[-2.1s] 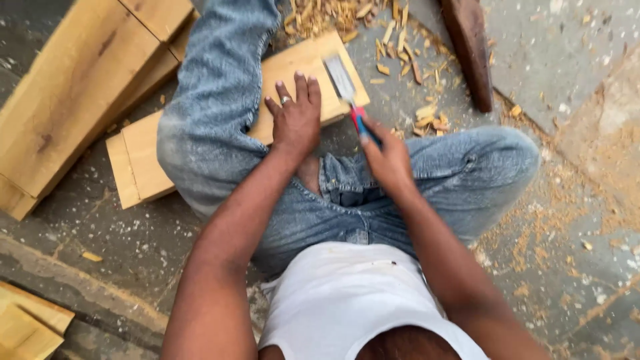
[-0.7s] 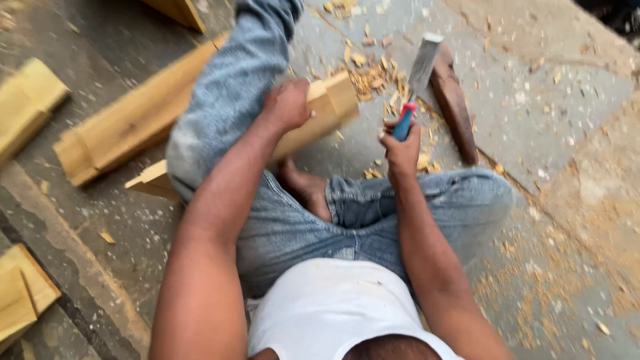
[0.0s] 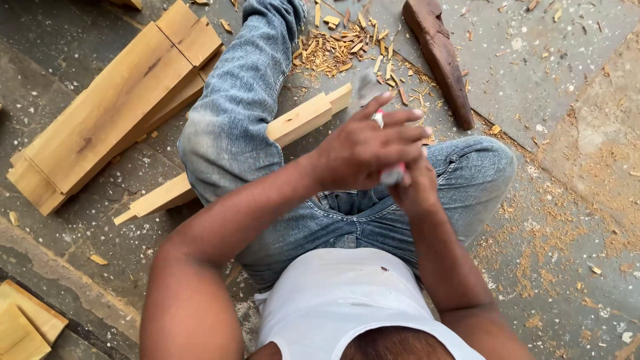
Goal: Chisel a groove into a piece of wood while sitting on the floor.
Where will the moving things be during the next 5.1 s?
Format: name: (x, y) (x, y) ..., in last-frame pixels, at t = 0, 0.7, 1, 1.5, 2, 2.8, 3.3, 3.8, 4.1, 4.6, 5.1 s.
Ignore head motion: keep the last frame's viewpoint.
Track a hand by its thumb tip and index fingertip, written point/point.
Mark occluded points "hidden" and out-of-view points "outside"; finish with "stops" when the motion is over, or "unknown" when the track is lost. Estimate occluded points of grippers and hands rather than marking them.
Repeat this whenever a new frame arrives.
chisel with blue and red handle: (380, 130) (386, 85) (388, 91) hidden hidden hidden hidden (362, 64) (397, 86) (401, 67) (379, 79)
left hand: (406, 172)/(420, 145) (423, 106)/(400, 85) (425, 106)/(402, 86) (399, 120)/(404, 77) (398, 122)/(401, 75) (398, 117)/(403, 69) (387, 113)/(389, 81) (357, 30)/(348, 7) (204, 113)/(189, 105) (243, 184)/(254, 180) (236, 169)/(244, 162)
right hand: (419, 136)/(395, 121) (472, 89)/(459, 87) (471, 52)/(456, 48) (326, 77)/(320, 41) (325, 71)/(321, 44) (306, 67)/(317, 61) (313, 72)/(315, 59) (364, 99)/(377, 72) (389, 97)/(396, 91) (373, 68)/(363, 88) (351, 123)/(339, 109)

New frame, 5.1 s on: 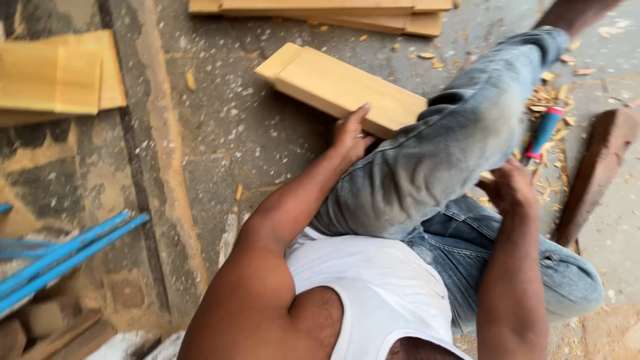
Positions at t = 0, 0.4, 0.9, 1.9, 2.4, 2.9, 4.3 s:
chisel with blue and red handle: (535, 152) (536, 167) (536, 167) (536, 167) (537, 163) (529, 162) (506, 208)
light wooden plank with tenon ends: (380, 102) (297, 24) (318, 70) (433, 102) (442, 105) (495, 102) (495, 102)
dark wooden mallet: (596, 172) (596, 172) (596, 172) (596, 172) (596, 172) (596, 172) outside
left hand: (363, 105)/(366, 105) (247, 42)/(244, 31) (294, 74)/(289, 50) (418, 98)/(421, 102) (425, 75)/(428, 73) (523, 76)/(524, 66) (538, 241)/(556, 225)
right hand: (487, 162)/(486, 142) (490, 183)/(491, 174) (445, 157)/(443, 154) (501, 167)/(500, 159) (498, 173)/(507, 169) (511, 176)/(523, 177) outside

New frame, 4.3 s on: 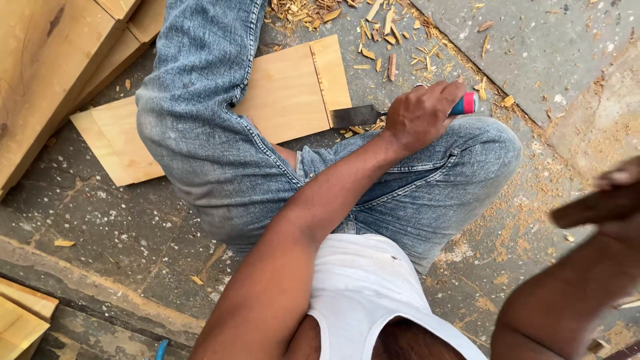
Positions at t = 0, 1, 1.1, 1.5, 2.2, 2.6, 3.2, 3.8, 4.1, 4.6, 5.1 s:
chisel with blue and red handle: (402, 111) (397, 103) (400, 99) (396, 100) (393, 81) (392, 78) (389, 68) (380, 66) (383, 60) stops
dark wooden mallet: (605, 203) (539, 158) (531, 153) (497, 129) (588, 150) (567, 124) (594, 147) (516, 88) (598, 138) (604, 202) (485, 89)
left hand: (458, 114)/(459, 88) (448, 96)/(453, 78) (451, 96)/(458, 72) (449, 92)/(452, 74) (452, 76)/(451, 50) (453, 75)/(449, 48) (441, 57)/(445, 36) (434, 54)/(439, 40) (437, 47)/(438, 23) (438, 49)/(443, 21) (437, 48)/(443, 30)

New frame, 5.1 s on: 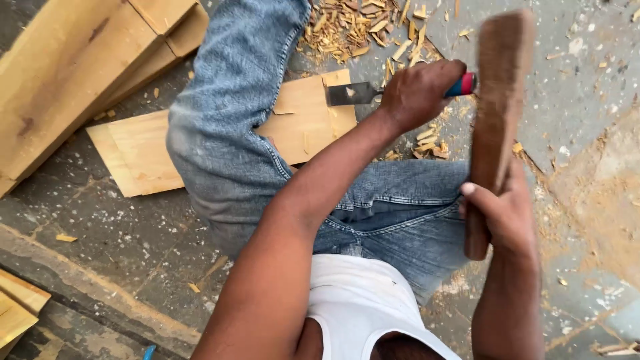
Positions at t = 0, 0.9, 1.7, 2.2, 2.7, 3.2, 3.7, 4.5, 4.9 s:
chisel with blue and red handle: (400, 90) (393, 63) (354, 51) (297, 34) (378, 74) (426, 100) (448, 79) (438, 88) (437, 78)
light wooden plank with tenon ends: (265, 125) (265, 125) (265, 125) (227, 144) (247, 141) (277, 141) (286, 148) stops
dark wooden mallet: (497, 130) (489, 87) (484, 95) (490, 122) (490, 122) (490, 122) (493, 124) (485, 116) (484, 117)
left hand: (452, 82)/(459, 66) (455, 53)/(458, 32) unknown
right hand: (468, 183)/(490, 157) (472, 155)/(491, 137) (443, 139)/(465, 107) (357, 136)/(355, 127) (356, 132)/(374, 127) (384, 133)/(385, 106) (459, 175)/(504, 139) (465, 167)/(511, 122) (464, 168)/(511, 122)

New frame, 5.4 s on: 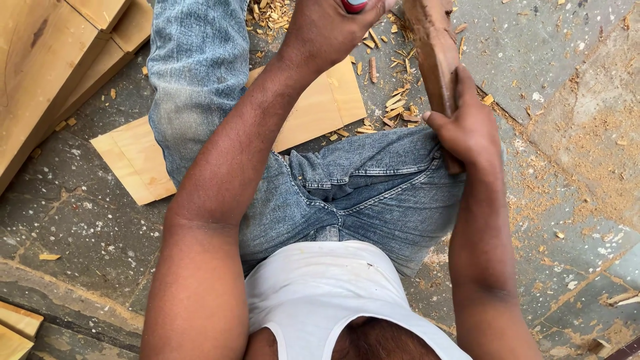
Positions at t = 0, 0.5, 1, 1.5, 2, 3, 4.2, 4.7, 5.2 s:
chisel with blue and red handle: (354, 5) (365, 6) (358, 15) (350, 20) (356, 14) (357, 23) (357, 26) (353, 29) (346, 35)
dark wooden mallet: (440, 70) (579, 43) outside (559, 45) (470, 47) (486, 70) (516, 75) (507, 41) (504, 51)
left hand: (387, 5)/outside (402, 14)/(382, 13) (394, 20)/(373, 21) (384, 27)/(368, 23) (401, 27)/(374, 25) (398, 39)/(373, 33) (397, 38)/(370, 37) (392, 40)/(367, 38) (378, 46)/(362, 45)
right hand: (428, 120)/(468, 66) (493, 106)/(617, 0) (495, 101)/(577, 10) (428, 96)/(458, 30) (437, 139)/(510, 61) (448, 138)/(522, 72) (466, 137)/(573, 57) (437, 106)/(481, 25) (441, 120)/(526, 40)

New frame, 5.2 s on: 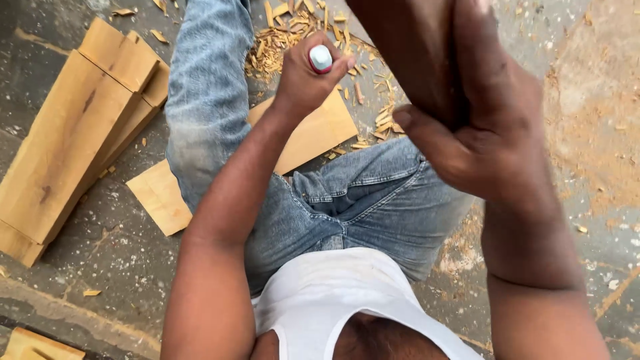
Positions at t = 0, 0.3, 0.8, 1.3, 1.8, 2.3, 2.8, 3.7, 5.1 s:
chisel with blue and red handle: (319, 59) (313, 61) (319, 55) (319, 54) (331, 64) (322, 61) (313, 59) (323, 73) (323, 77)
dark wooden mallet: (415, 45) (354, 36) (420, 67) (432, 73) (354, 50) (315, 37) (408, 68) (460, 87) (411, 85)
left hand: (350, 63)/(335, 65) (344, 62)/(333, 63) (359, 59)/(335, 63) (358, 58)/(336, 62) (360, 62)/(345, 62) (348, 72)/(345, 62) (351, 58)/(329, 65) (356, 74)/(335, 77) (358, 78)/(338, 83)
right hand: (389, 115)/(426, 33) (377, 125)/(397, 41) (414, 141)/(460, 68) (421, 143)/(475, 71) (389, 118)/(393, 43) (376, 130)/(367, 59) (404, 142)/(447, 64) (428, 144)/(496, 52) (407, 157)/(448, 82)

